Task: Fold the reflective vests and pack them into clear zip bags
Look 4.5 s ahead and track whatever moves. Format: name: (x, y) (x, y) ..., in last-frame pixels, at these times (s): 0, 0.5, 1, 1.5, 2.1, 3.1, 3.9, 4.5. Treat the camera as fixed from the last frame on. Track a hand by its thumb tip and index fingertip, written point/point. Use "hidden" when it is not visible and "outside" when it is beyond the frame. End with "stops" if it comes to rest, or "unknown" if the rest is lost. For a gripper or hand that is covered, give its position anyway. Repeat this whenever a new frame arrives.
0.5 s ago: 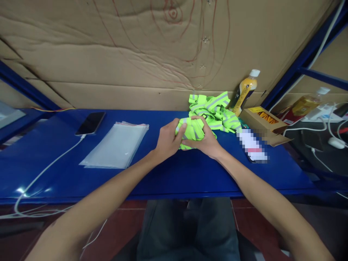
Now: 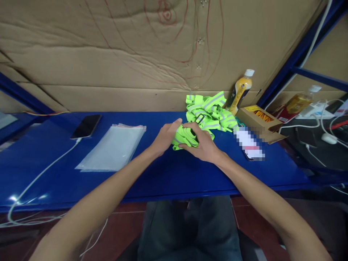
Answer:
neon yellow reflective vest: (185, 136) (185, 133) (187, 131) (189, 130) (188, 133) (188, 139) (187, 133) (188, 130)
clear zip bag: (113, 147) (113, 147) (113, 147) (113, 147) (113, 147) (113, 147) (133, 132) (146, 122)
right hand: (179, 147)/(181, 129) (176, 143)/(183, 116) (190, 121)/(189, 122) (181, 133)/(185, 118) (180, 144)/(184, 122) (181, 146)/(180, 128) (184, 134)/(187, 123) (186, 132)/(188, 121)

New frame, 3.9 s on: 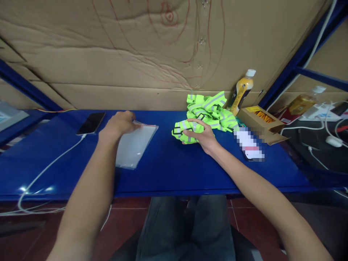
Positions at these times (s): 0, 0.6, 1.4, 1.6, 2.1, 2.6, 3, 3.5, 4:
neon yellow reflective vest: (187, 131) (188, 129) (184, 134) (184, 134) (208, 115) (204, 116) stops
clear zip bag: (135, 128) (147, 119) (166, 136) (163, 141) (166, 154) (167, 167) (179, 137) (193, 118) (186, 130)
right hand: (184, 132)/(188, 122) (185, 130)/(189, 119) (187, 136)/(185, 121) (186, 137)/(185, 122) (207, 112)/(211, 104) (200, 116)/(208, 106) stops

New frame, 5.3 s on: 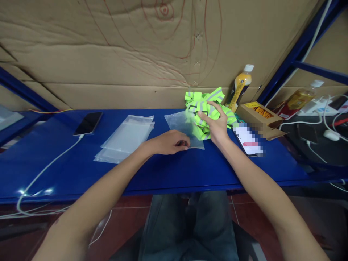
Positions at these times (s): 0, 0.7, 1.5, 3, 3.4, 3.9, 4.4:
neon yellow reflective vest: (202, 113) (202, 113) (201, 113) (190, 136) stops
clear zip bag: (184, 129) (185, 129) (178, 128) (176, 113) (174, 110) (180, 115) (184, 116)
left hand: (188, 149)/(188, 151) (183, 149)/(186, 151) (185, 147)/(184, 148) (181, 126)/(178, 131) (178, 125)/(176, 131) (174, 122)/(175, 127) (179, 122)/(178, 127)
right hand: (197, 111)/(205, 103) (197, 113)/(206, 104) (197, 113)/(204, 103) (187, 145)/(178, 126) (183, 145)/(177, 124) (183, 143)/(178, 122) (186, 143)/(179, 123)

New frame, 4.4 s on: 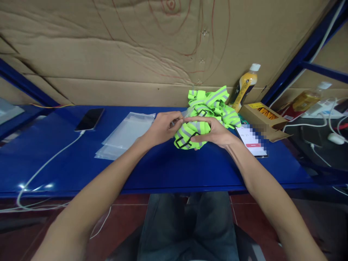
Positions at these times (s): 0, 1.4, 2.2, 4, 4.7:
neon yellow reflective vest: (192, 134) (180, 139) (180, 139) hidden (193, 121)
clear zip bag: (188, 114) (190, 113) (189, 114) (171, 110) (166, 115)
left hand: (182, 121)/(181, 125) (185, 119)/(184, 126) (178, 113)/(178, 120) (170, 119)/(174, 118) (179, 118)/(178, 120)
right hand: (190, 142)/(183, 121) (184, 135)/(186, 135) (188, 126)/(197, 134) unknown

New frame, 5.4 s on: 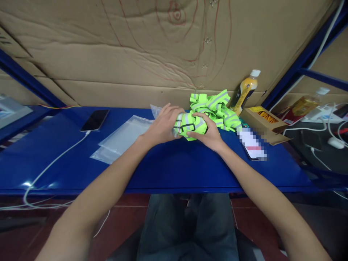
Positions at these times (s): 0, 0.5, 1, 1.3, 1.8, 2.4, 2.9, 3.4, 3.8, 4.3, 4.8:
neon yellow reflective vest: (190, 125) (191, 125) (193, 125) (191, 126) (191, 130) (189, 128) (188, 125) (189, 125) (190, 125) (187, 130) (174, 129)
clear zip bag: (165, 118) (171, 121) (170, 119) (167, 120) (173, 127) (173, 122) (171, 121) (167, 116) (171, 117) (179, 130) (172, 127)
left hand: (183, 135)/(187, 114) (180, 133)/(184, 103) (179, 131)/(183, 105) (183, 134)/(182, 119) (183, 141)/(185, 121) (187, 136)/(188, 120) (188, 134)/(187, 118) (187, 137)/(194, 110) (186, 131)/(187, 115) (191, 138)/(187, 123) (187, 136)/(189, 122)
right hand: (186, 134)/(192, 118) (186, 134)/(193, 116) (191, 131)/(195, 115) (186, 134)/(191, 117) (184, 141)/(186, 122) (187, 136)/(183, 120) (185, 136)/(190, 119) unknown

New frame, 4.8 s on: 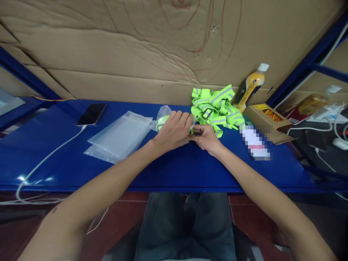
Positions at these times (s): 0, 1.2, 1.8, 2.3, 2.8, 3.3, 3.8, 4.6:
neon yellow reflective vest: (175, 125) (181, 126) (180, 126) (181, 123) (186, 121) (186, 124) (186, 127) (173, 116)
clear zip bag: (173, 123) (184, 126) (180, 121) (180, 118) (185, 117) (185, 121) (185, 124) (173, 111)
left hand: (188, 133)/(191, 118) (191, 139)/(187, 111) (183, 106)/(180, 108) (174, 96)/(172, 100) (174, 97)/(172, 102) (185, 105)/(184, 106) (191, 112)/(187, 111) (181, 108)/(168, 97)
right hand: (181, 137)/(187, 135) (189, 122)/(190, 132) (193, 110)/(197, 112) (199, 107)/(202, 111) (203, 103)/(204, 107) (195, 109)/(198, 110) (188, 113)/(191, 116) (204, 102)/(205, 105)

